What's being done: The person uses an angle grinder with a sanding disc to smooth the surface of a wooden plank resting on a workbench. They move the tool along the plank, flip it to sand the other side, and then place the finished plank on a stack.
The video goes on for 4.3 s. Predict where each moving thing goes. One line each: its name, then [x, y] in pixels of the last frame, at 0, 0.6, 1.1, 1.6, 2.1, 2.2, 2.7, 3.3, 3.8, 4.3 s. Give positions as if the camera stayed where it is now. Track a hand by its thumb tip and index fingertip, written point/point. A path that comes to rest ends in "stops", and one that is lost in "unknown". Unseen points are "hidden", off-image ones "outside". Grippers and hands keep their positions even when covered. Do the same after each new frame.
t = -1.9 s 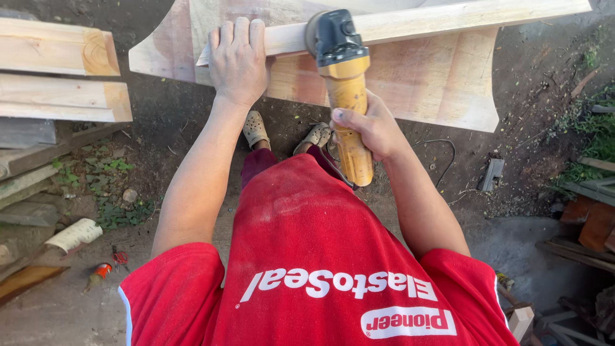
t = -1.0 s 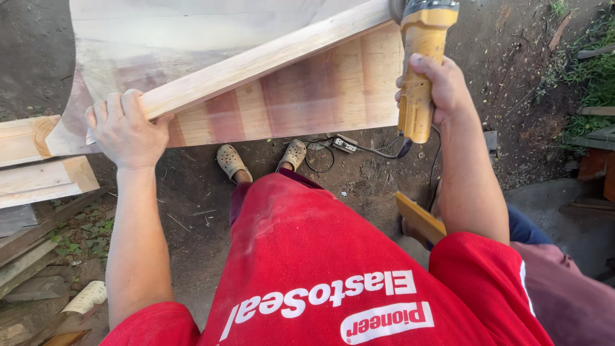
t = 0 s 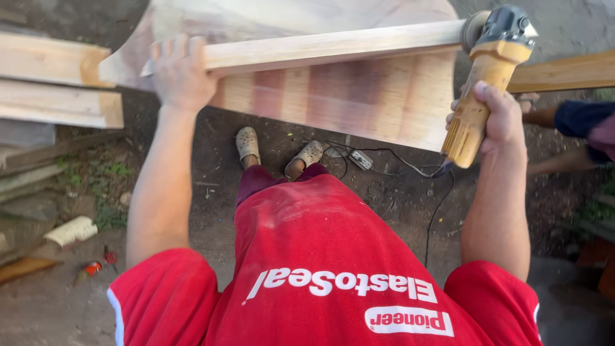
yellow angle grinder: [490, 77] [246, 102] [256, 108] [374, 164] [398, 207] [397, 213] [397, 200] hidden hidden hidden
pale wooden plank with mitred ends: [332, 47] [355, 44] [332, 46] [297, 55] [306, 17] [304, 4] outside [91, 43] [109, 41] [168, 36]
left hand: [219, 72]/[201, 52] [187, 78]/[184, 47] [167, 79]/[154, 52] [313, 232]/[316, 227] [303, 35]/[300, 3] [286, 23]/outside [129, 11]/outside [119, 24]/[72, 3] [125, 38]/[132, 32] [185, 33]/[188, 16]
right hand: [479, 91]/[469, 90] [239, 130]/[249, 115] [247, 133]/[257, 116] [359, 185]/[357, 162] [394, 212]/[385, 195] [396, 215]/[385, 201] [400, 198]/[393, 185] [356, 139]/[346, 138] [346, 152]/[339, 146] [338, 148]/[334, 139]

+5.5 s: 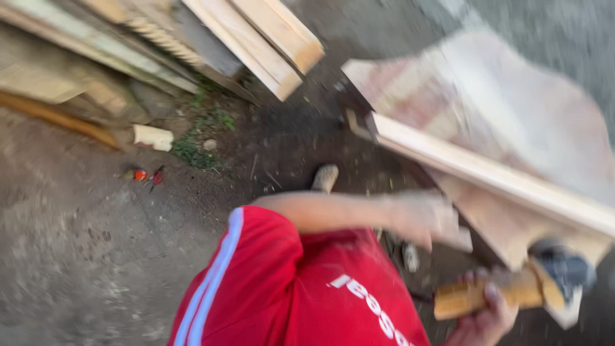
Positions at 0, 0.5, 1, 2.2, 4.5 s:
yellow angle grinder: [519, 286] [462, 276] [421, 205] [438, 215] [447, 213]
pale wooden plank with mitred ends: [509, 183] [555, 212] [549, 199] [543, 207] hidden
left hand: [434, 244]/[465, 241] [434, 137]/[445, 128] [450, 137]/[442, 126] [452, 151]/[451, 142] unknown
right hand: [494, 284]/[499, 268] [435, 285]/[442, 268] [400, 226]/[411, 205] [414, 234]/[424, 215] [425, 230]/[439, 211]

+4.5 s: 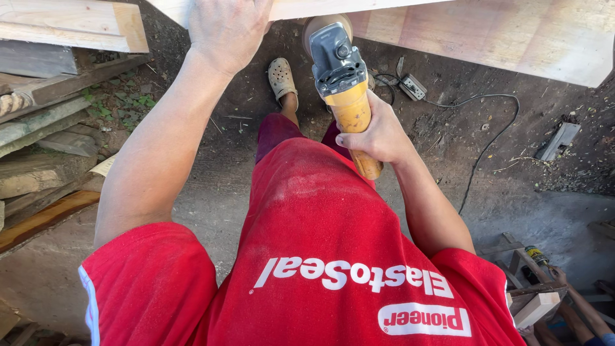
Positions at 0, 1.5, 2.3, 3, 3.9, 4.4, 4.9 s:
yellow angle grinder: [348, 101] [570, 109] [522, 159] [512, 145] [502, 134] [446, 91] [346, 64]
pale wooden plank with mitred ends: hidden outside outside [417, 20] [478, 1] outside outside
right hand: [339, 141]/[341, 106] [546, 126]/[546, 105] [500, 181]/[497, 157] [490, 168]/[487, 145] [479, 169]/[475, 138] [428, 139]/[423, 107] [341, 117]/[341, 86]

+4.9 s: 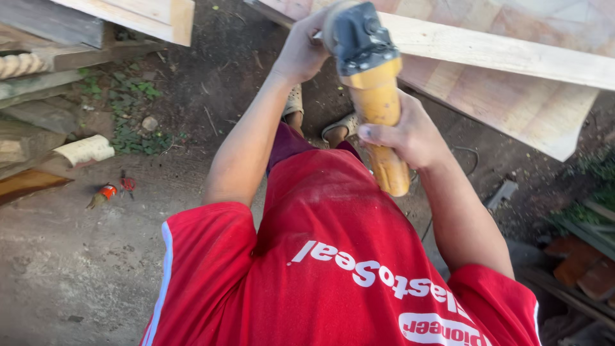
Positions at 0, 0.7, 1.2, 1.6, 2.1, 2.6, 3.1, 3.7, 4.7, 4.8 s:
yellow angle grinder: [373, 91] [430, 105] [431, 98] [514, 112] [378, 83] [482, 105] [402, 96] [491, 106] [435, 96] [400, 93]
left hand: [347, 47]/[349, 10] [344, 52]/[346, 9] [339, 52]/[338, 12] [335, 48]/[336, 6] [349, 49]/[352, 17] [346, 53]/[345, 13] stops
right hand: [362, 135]/[363, 110] [416, 131]/[411, 117] [416, 122]/[414, 111] [499, 125]/[493, 118] [367, 109]/[367, 97] [471, 121]/[464, 112] [387, 118]/[384, 110] [480, 117]/[471, 111] [421, 114]/[414, 104] [387, 116]/[384, 106]

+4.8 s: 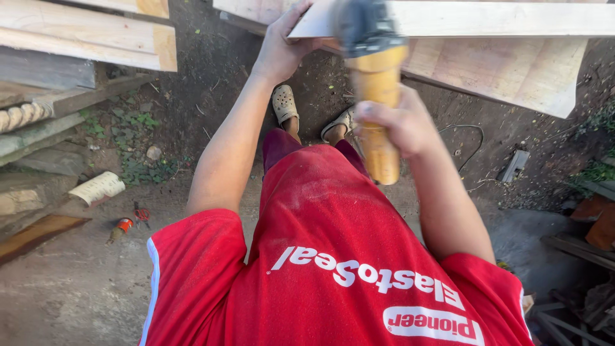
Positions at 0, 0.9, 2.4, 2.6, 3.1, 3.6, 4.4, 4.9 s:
yellow angle grinder: [375, 82] [404, 82] [568, 70] outside [601, 93] outside [581, 91] outside
pale wooden plank with mitred ends: [466, 18] [471, 31] [465, 17] [472, 25] [454, 23] [456, 29] [424, 24] [453, 7]
left hand: [321, 42]/[316, 2] [324, 46]/outside [341, 9]/outside [331, 24]/outside [324, 25]/outside [317, 31]/outside [309, 9]/outside [320, 2]/outside
right hand: [363, 107]/[361, 97] [394, 109]/[391, 98] [564, 79]/[553, 73] [611, 92]/[595, 88] [597, 102]/[581, 95] outside [581, 102]/[567, 95] [609, 91]/[592, 88]

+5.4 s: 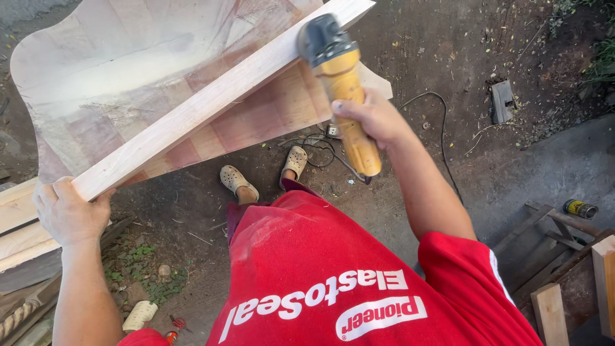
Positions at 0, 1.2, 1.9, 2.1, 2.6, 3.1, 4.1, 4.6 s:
yellow angle grinder: [341, 88] [339, 91] [314, 112] [346, 96] [284, 139] [407, 62] [395, 52] [416, 50]
pale wooden plank with mitred ends: [226, 91] [250, 92] [257, 96] [262, 92] [253, 94] [268, 88] [267, 92] [278, 81]
left hand: [107, 196]/[74, 191] [155, 183]/[120, 174] [175, 173]/[149, 166] [175, 173]/[150, 167] [172, 174]/[147, 166] [174, 174]/[147, 167] [179, 174]/[153, 168] [171, 178]/[147, 170]
right hand: [336, 107]/[335, 104] [329, 99]/[331, 98] [306, 129]/[308, 125] [339, 110]/[339, 109] [281, 163]/[284, 153] [403, 62]/[397, 64] [390, 63]/[387, 60] [409, 65]/[407, 59]

